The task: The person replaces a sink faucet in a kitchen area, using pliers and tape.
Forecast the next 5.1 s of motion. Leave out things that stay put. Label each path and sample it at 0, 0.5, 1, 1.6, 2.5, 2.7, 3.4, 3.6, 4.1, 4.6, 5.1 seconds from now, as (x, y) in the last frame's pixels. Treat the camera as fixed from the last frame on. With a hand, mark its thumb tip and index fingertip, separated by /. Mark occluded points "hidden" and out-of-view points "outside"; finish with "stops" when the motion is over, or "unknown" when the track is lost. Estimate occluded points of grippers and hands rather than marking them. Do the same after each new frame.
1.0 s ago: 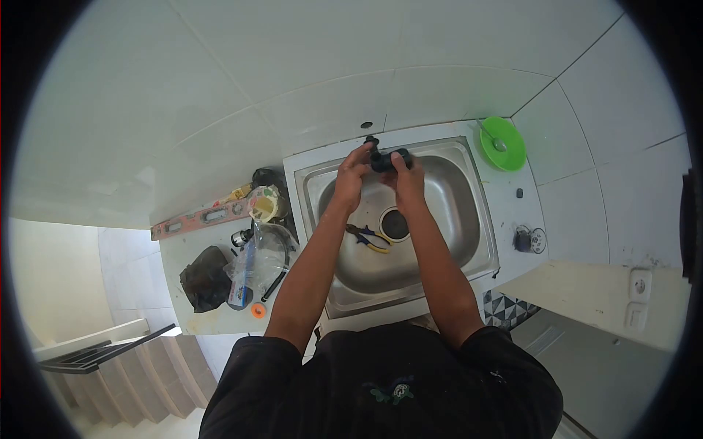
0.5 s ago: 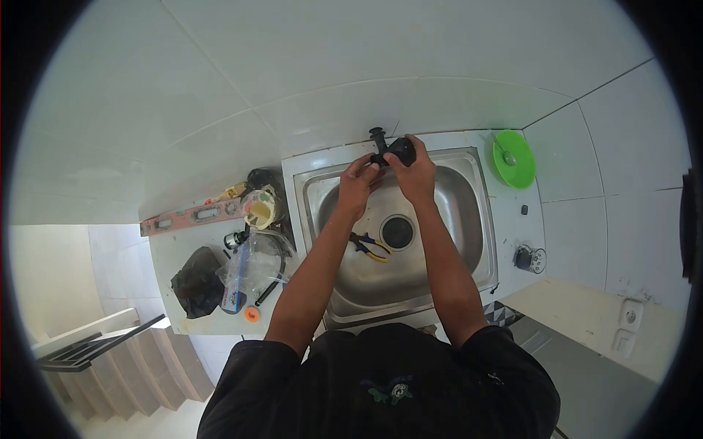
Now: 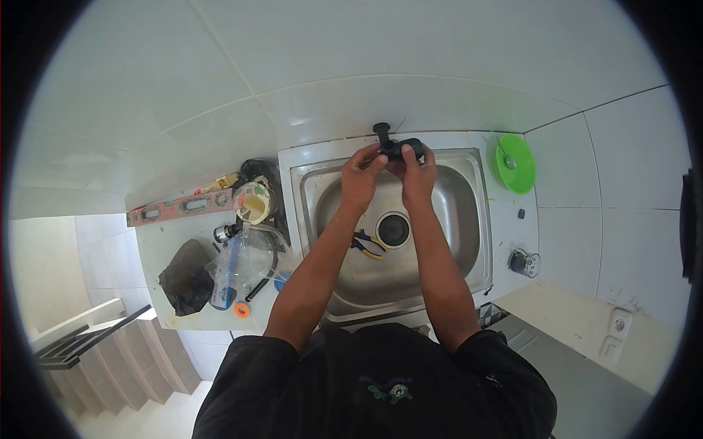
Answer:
black faucet body: (395, 148) (390, 149) (395, 150) (411, 170) (415, 277) (411, 284) (403, 281) (404, 286) (387, 294) (383, 307) (359, 283)
left hand: (385, 160)/(375, 144) (385, 161)/(376, 144) (375, 178)/(371, 166) outside (393, 322)/(383, 251) (390, 326)/(388, 264) (379, 310)/(383, 278) (387, 326)/(385, 276) (382, 301)/(376, 276) (360, 305)/(372, 276) (339, 269)/(347, 255)
right hand: (401, 147)/(413, 140) (409, 150)/(398, 154) (414, 149)/(420, 151) (432, 173)/(432, 163) (441, 295)/(455, 249) (444, 294)/(443, 253) (432, 284)/(422, 256) (435, 288)/(425, 256) (408, 313)/(418, 276) (401, 338)/(414, 290) (389, 317)/(396, 270)

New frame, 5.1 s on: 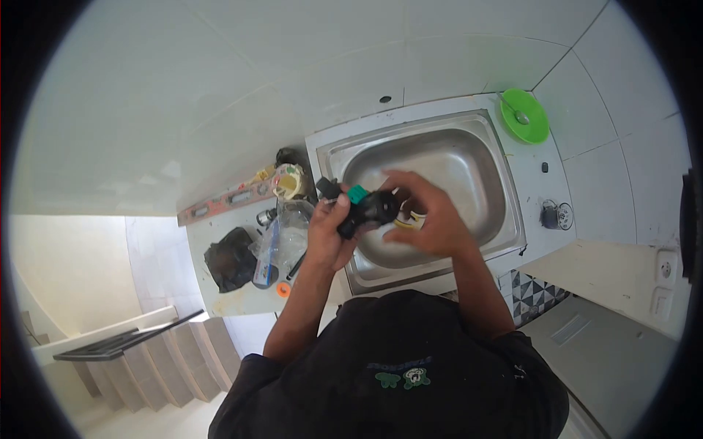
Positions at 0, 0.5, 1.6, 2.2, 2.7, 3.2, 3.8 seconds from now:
black faucet body: (361, 211) (258, 258) (229, 315) (234, 310) stops
blue and yellow pliers: (405, 221) (379, 213) (358, 236) stops
left hand: (339, 194)/(349, 188) (243, 254)/(247, 246) (217, 314)/(224, 305) (222, 305)/(235, 307) (220, 313)/(231, 318) (214, 316)/(226, 297) (231, 307)/(238, 293)
right hand: (386, 235)/(385, 185) (388, 230)/(389, 223) (235, 323)/(232, 303) (232, 307)/(241, 312) (239, 291)/(246, 308) (236, 320)/(234, 299) (234, 323)/(220, 303)

